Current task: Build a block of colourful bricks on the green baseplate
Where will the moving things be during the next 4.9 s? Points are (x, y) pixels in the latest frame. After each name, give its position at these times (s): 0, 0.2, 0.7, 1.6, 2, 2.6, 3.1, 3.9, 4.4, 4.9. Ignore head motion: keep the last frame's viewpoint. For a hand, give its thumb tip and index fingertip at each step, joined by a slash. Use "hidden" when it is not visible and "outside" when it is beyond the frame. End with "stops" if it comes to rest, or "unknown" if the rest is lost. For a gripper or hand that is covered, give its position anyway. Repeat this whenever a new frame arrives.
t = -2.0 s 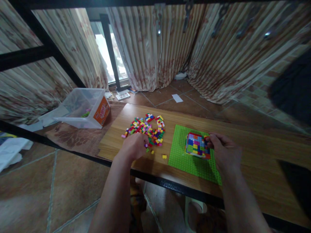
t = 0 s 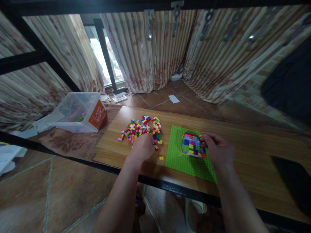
small pale brick: hidden hidden (163, 134) (212, 136) (207, 138) (202, 140) hidden hidden hidden hidden
left hand: (151, 145)/(154, 146) (150, 144)/(154, 145) (163, 135)/(165, 137) (185, 145)/(184, 138) (187, 151)/(186, 141) (187, 152)/(187, 142) (187, 152)/(188, 142) (187, 152)/(187, 142) (159, 146)/(162, 145) (159, 147)/(162, 149)
right hand: (204, 135)/(202, 134) (204, 134)/(202, 134) (204, 134)/(201, 134) (213, 137)/(210, 137) (209, 139)/(206, 140) (204, 139)/(203, 140) (211, 134)/(205, 138) (205, 134)/(202, 136) (213, 134)/(205, 136) (212, 134)/(206, 136)

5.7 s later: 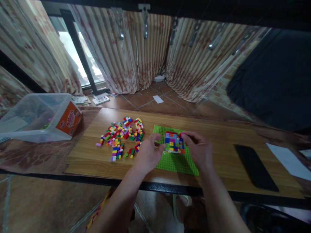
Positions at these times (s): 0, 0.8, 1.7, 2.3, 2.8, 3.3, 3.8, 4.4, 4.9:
small purple brick: hidden hidden hidden hidden hidden hidden (145, 135) (170, 139) (185, 136)
left hand: (164, 145)/(164, 138) (168, 151)/(167, 143) (167, 152)/(168, 143) (158, 147)/(160, 142) (113, 146)/(118, 144) (122, 147)/(123, 145) (148, 135)/(148, 135) (171, 141)/(170, 142) (170, 145)/(171, 143)

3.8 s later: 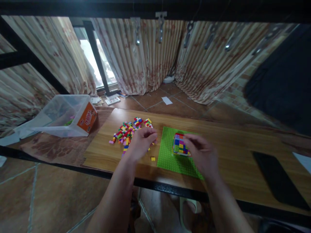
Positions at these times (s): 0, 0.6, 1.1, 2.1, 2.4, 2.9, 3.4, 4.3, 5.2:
small purple brick: (155, 135) (180, 141) (195, 138) (192, 138) hidden hidden hidden hidden hidden
left hand: (158, 135)/(158, 136) (181, 142)/(180, 143) (180, 146)/(180, 144) (180, 147)/(180, 146) (180, 148)/(180, 146) (163, 139)/(165, 137) (144, 136)/(146, 133) (183, 140)/(180, 145) (182, 144)/(180, 145)
right hand: (186, 140)/(184, 137) (189, 140)/(185, 139) (197, 139)/(195, 140) (193, 137)/(194, 139) (192, 137)/(194, 139) (199, 137)/(198, 140) (200, 137)/(199, 139) (182, 144)/(179, 143) (199, 142)/(198, 143)

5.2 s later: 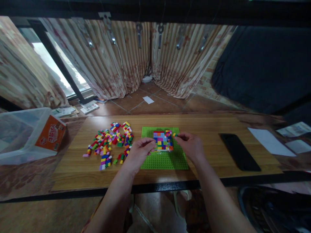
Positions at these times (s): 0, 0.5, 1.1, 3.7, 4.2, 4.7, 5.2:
magenta brick: hidden hidden hidden (107, 161) (113, 157) (140, 137) (173, 136)
right hand: (174, 137)/(175, 138) (169, 138)/(170, 139) (174, 131)/(172, 136) (109, 160)/(109, 162) (112, 157)/(113, 157) (148, 134)/(147, 134) (174, 135)/(173, 132)

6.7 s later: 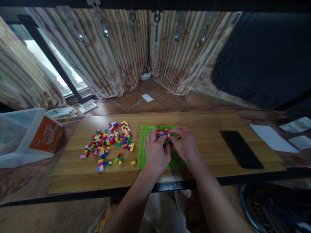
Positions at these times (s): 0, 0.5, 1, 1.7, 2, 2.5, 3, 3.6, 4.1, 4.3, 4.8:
light pink brick: (83, 157) (83, 157) (83, 157) (83, 157) (83, 157) (83, 157) (83, 157) (83, 158) (148, 143) (162, 141) (164, 137)
left hand: (166, 146)/(167, 137) (166, 146)/(167, 137) (167, 147)/(167, 137) (169, 149)/(168, 136) (167, 150)/(168, 136) (169, 151)/(168, 137) (128, 139)/(129, 132) (84, 161)/(86, 160) (149, 145)/(150, 144) (162, 144)/(162, 140) (163, 141)/(162, 135)
right hand: (172, 136)/(168, 133) (169, 137)/(166, 137) (170, 135)/(168, 136) (173, 131)/(170, 131) (168, 132)/(169, 132) (167, 133)/(169, 133) (166, 135)/(169, 133) (168, 134)/(169, 135) (175, 128)/(173, 129) (170, 131)/(167, 131) (167, 136)/(164, 136)

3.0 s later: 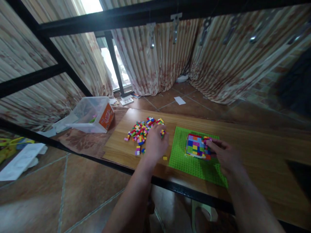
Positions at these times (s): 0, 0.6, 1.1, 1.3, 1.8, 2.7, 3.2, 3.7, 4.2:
light pink brick: (126, 139) (126, 139) (187, 143) (203, 145) (206, 142) (206, 140) (205, 141) (206, 140) hidden
left hand: (166, 134)/(167, 128) (126, 141)/(127, 141) (187, 145)/(187, 145) (201, 148)/(201, 145) (202, 146)/(202, 139) (196, 147)/(200, 143) (196, 147)/(200, 144) (195, 148)/(199, 144) (199, 148)/(200, 143)
right hand: (205, 141)/(208, 140) (208, 140)/(207, 142) (220, 136)/(216, 137) (216, 138)/(210, 137) (209, 141)/(205, 141) (208, 140)/(204, 141) (206, 140)/(208, 140) (205, 139)/(209, 140) (292, 163)/outside

